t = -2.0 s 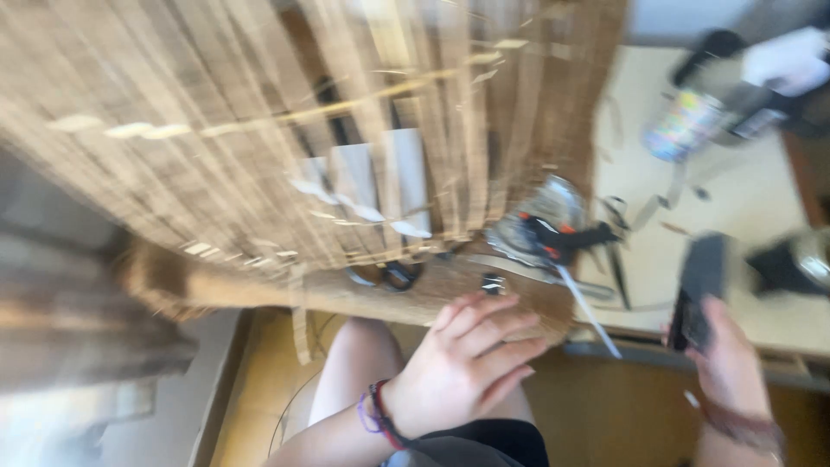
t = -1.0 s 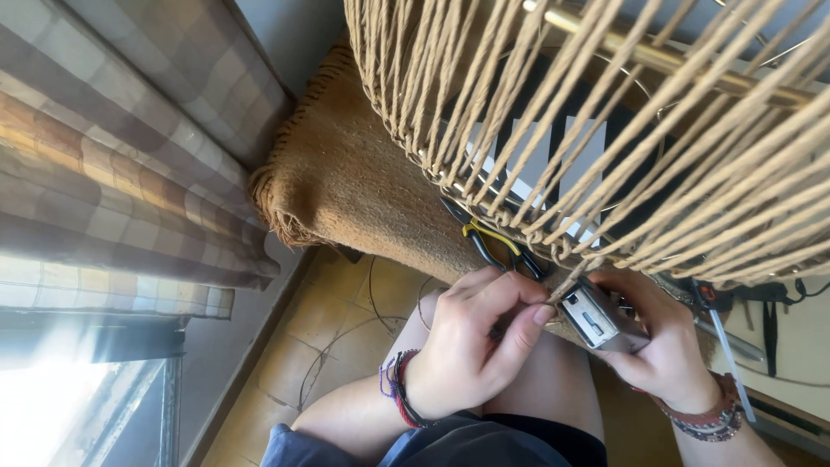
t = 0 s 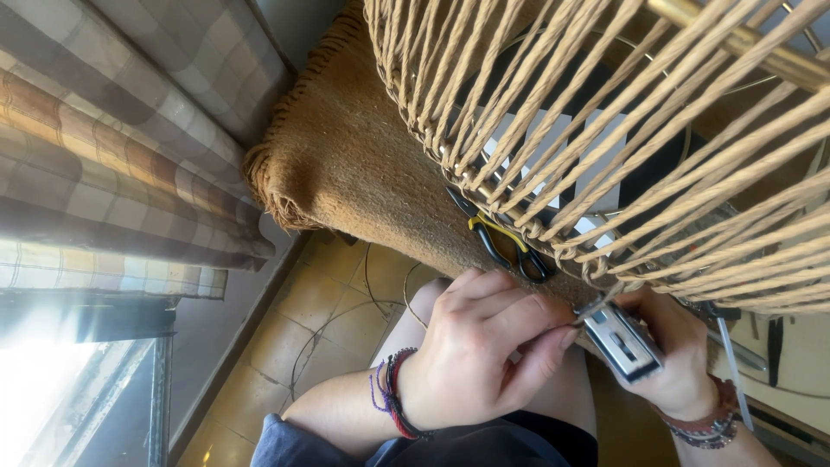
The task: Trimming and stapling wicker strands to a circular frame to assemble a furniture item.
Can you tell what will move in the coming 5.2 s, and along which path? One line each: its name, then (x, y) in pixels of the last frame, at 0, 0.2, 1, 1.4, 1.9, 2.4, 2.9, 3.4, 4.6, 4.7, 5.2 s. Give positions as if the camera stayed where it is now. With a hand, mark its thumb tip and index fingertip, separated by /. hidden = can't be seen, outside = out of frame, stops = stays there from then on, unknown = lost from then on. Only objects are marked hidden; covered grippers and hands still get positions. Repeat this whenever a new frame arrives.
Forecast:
dark gray staple gun: (621, 340) (613, 335) (624, 352) (623, 364) (623, 369) (619, 368) (617, 369) (677, 414) (648, 312) (646, 306) (662, 330)
loose tan wicker strand: (580, 315) (576, 313) (587, 298) (578, 299) (586, 293) (579, 314) (584, 289) (583, 300) stops
left hand: (569, 333)/(568, 323) (564, 330)/(566, 315) (578, 319)/(593, 292) (575, 314)/(589, 295) (588, 317)/(584, 304) (620, 355)/(576, 316) (573, 301)/(566, 310) (577, 321)/(569, 322) (561, 320)/(565, 315) (562, 315)/(564, 316) (570, 322)/(569, 329)
right hand: (598, 328)/(613, 312) (581, 334)/(600, 288) (598, 368)/(616, 321) (596, 377)/(615, 330) (599, 382)/(618, 335) (595, 382)/(614, 335) (595, 383)/(613, 335) (584, 415)/(570, 358) (602, 344)/(614, 348) (605, 360)/(612, 370) (579, 377)/(580, 360)

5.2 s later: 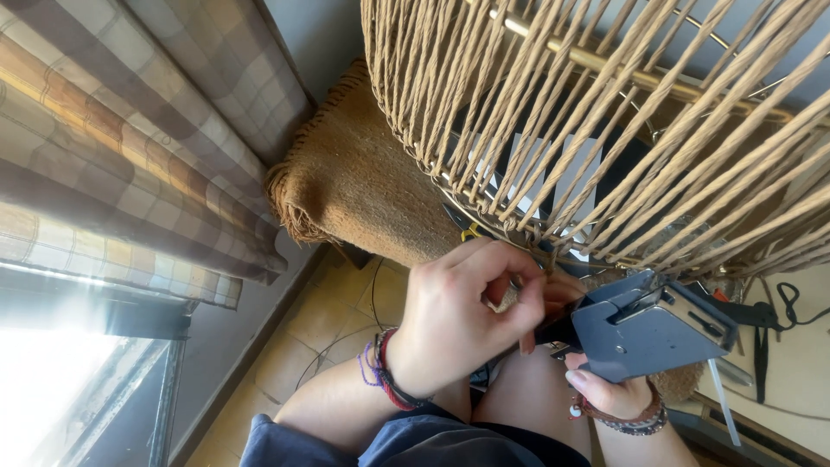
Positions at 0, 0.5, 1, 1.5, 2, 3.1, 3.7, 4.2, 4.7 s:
dark gray staple gun: (643, 328) (646, 327) (647, 327) (641, 338) (625, 344) (602, 327) (598, 329) (601, 331) (609, 343)
loose tan wicker strand: (550, 270) (547, 270) (558, 260) (534, 300) (549, 275) (536, 282) (538, 285) (542, 283) (550, 280)
left hand: (532, 280)/(530, 284) (526, 273)/(534, 278) (545, 287)/(541, 292) (484, 258)/(478, 259) (536, 282)/(526, 306) (511, 282)/(518, 287) (514, 286)/(520, 287) (519, 285)/(528, 291) (533, 284)/(554, 280)
right hand: (567, 374)/(569, 358) (571, 368)/(556, 329) (582, 367)/(574, 351) (568, 374)/(539, 313) (627, 368)/(628, 304) (587, 342)/(592, 292) (582, 326)/(590, 301) (581, 344)/(598, 299) (589, 358)/(605, 317)

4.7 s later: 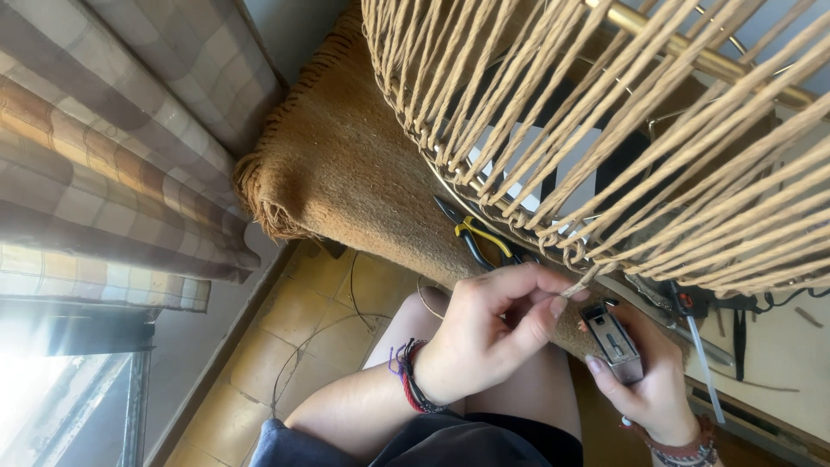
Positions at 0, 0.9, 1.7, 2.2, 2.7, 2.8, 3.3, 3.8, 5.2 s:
dark gray staple gun: (612, 341) (612, 374) (639, 349) (646, 361) (665, 369) (667, 366) (622, 329) (598, 323) (596, 328)
loose tan wicker strand: (569, 292) (579, 294) (596, 285) (578, 293) (555, 316) (555, 316) (568, 287) (554, 291) (556, 295)
left hand: (561, 304)/(579, 295) (570, 302)/(568, 298) (593, 311)/(584, 307) (564, 298)/(562, 302) (533, 279)/(531, 274) (513, 263)/(511, 261) (556, 302)/(554, 312) (534, 299)/(543, 296) (537, 307)/(542, 297)
right hand: (593, 358)/(606, 315) (586, 386)/(576, 346) (583, 401)/(559, 352) (585, 392)/(540, 319) (599, 390)/(565, 334) (602, 382)/(575, 336) (616, 351)/(621, 299) (583, 336)/(597, 293) (559, 337)/(558, 289)

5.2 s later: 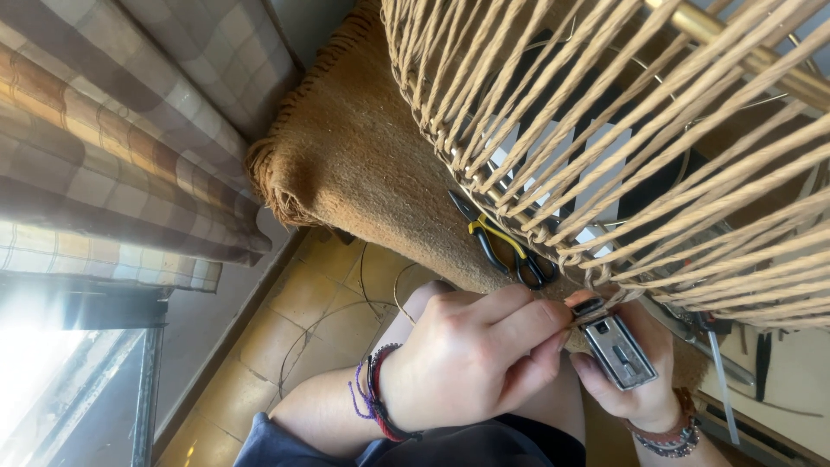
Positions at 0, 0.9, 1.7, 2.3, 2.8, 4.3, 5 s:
dark gray staple gun: (616, 346) (611, 345) (603, 356) (673, 407) (828, 392) outside hidden
loose tan wicker strand: (580, 317) (579, 316) (575, 309) (419, 247) stops
left hand: (559, 333)/(565, 321) (565, 340)/(560, 327) (587, 350)/(600, 319) (703, 451)/(760, 419) (648, 376)/(682, 354) (494, 247)/(502, 230) (417, 386)/(433, 380)
right hand: (576, 353)/(578, 301) (576, 338)/(594, 306) (573, 364)/(588, 326) (656, 436)/(672, 391) (795, 399)/outside (508, 302)/(520, 274) (454, 385)/(450, 386)

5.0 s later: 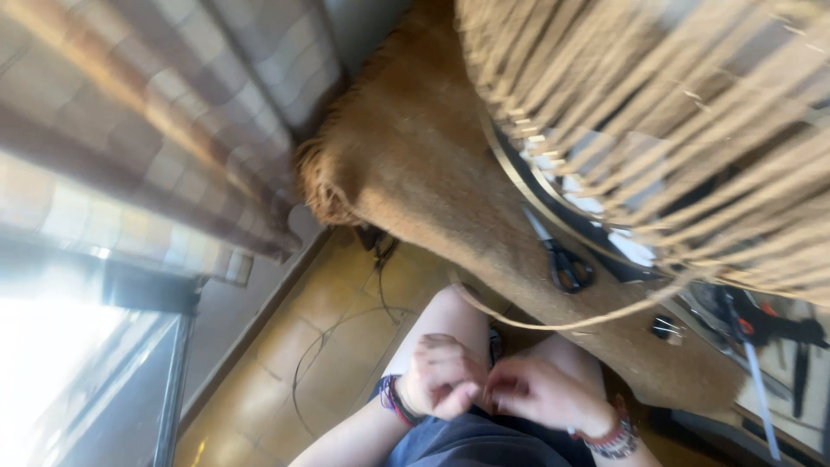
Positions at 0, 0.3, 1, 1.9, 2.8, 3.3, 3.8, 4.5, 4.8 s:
yellow and black pliers: (384, 252) (384, 252) (384, 252) (384, 252) (384, 252) (367, 294) (369, 289) (337, 262) (313, 274)
left hand: (473, 378)/(483, 376) (349, 311)/(366, 327) (374, 294)/(377, 292) (395, 284)/(393, 279) (395, 285)/(392, 276) (385, 304)/(385, 302) (385, 303)/(384, 295) (347, 271)/(344, 272) (332, 277)/(326, 270)
right hand: (496, 386)/(492, 387) (410, 359)/(393, 333) (358, 247)/(355, 229) (382, 251)/(379, 225) (387, 289)/(386, 287) (392, 308)/(386, 292) (401, 312)/(387, 292) (381, 295)/(369, 279) (358, 291)/(348, 264)

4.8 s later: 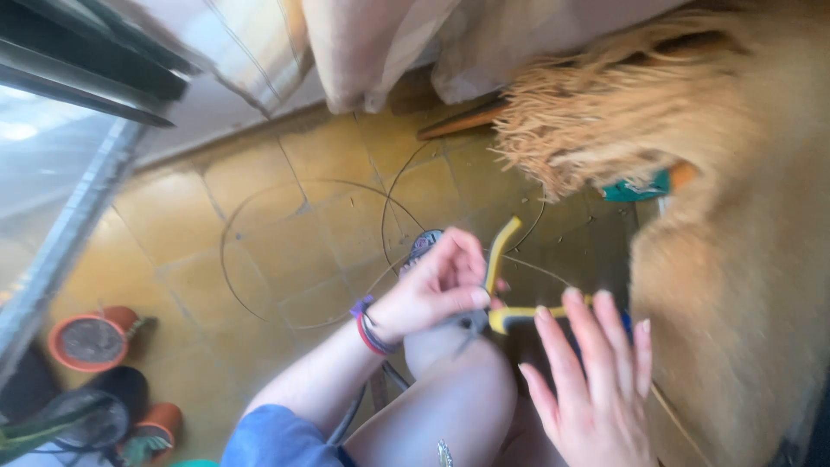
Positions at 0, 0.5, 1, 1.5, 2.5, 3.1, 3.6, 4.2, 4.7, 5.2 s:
yellow and black pliers: (490, 309) outside outside outside outside outside outside outside outside outside
loose tan wicker strand: (661, 400) (661, 400) (661, 400) (741, 385) outside outside outside outside (702, 436) (714, 449)
left hand: (485, 299)/(477, 271) outside outside unknown
right hand: (526, 365)/(543, 316) outside outside outside outside outside outside outside outside outside

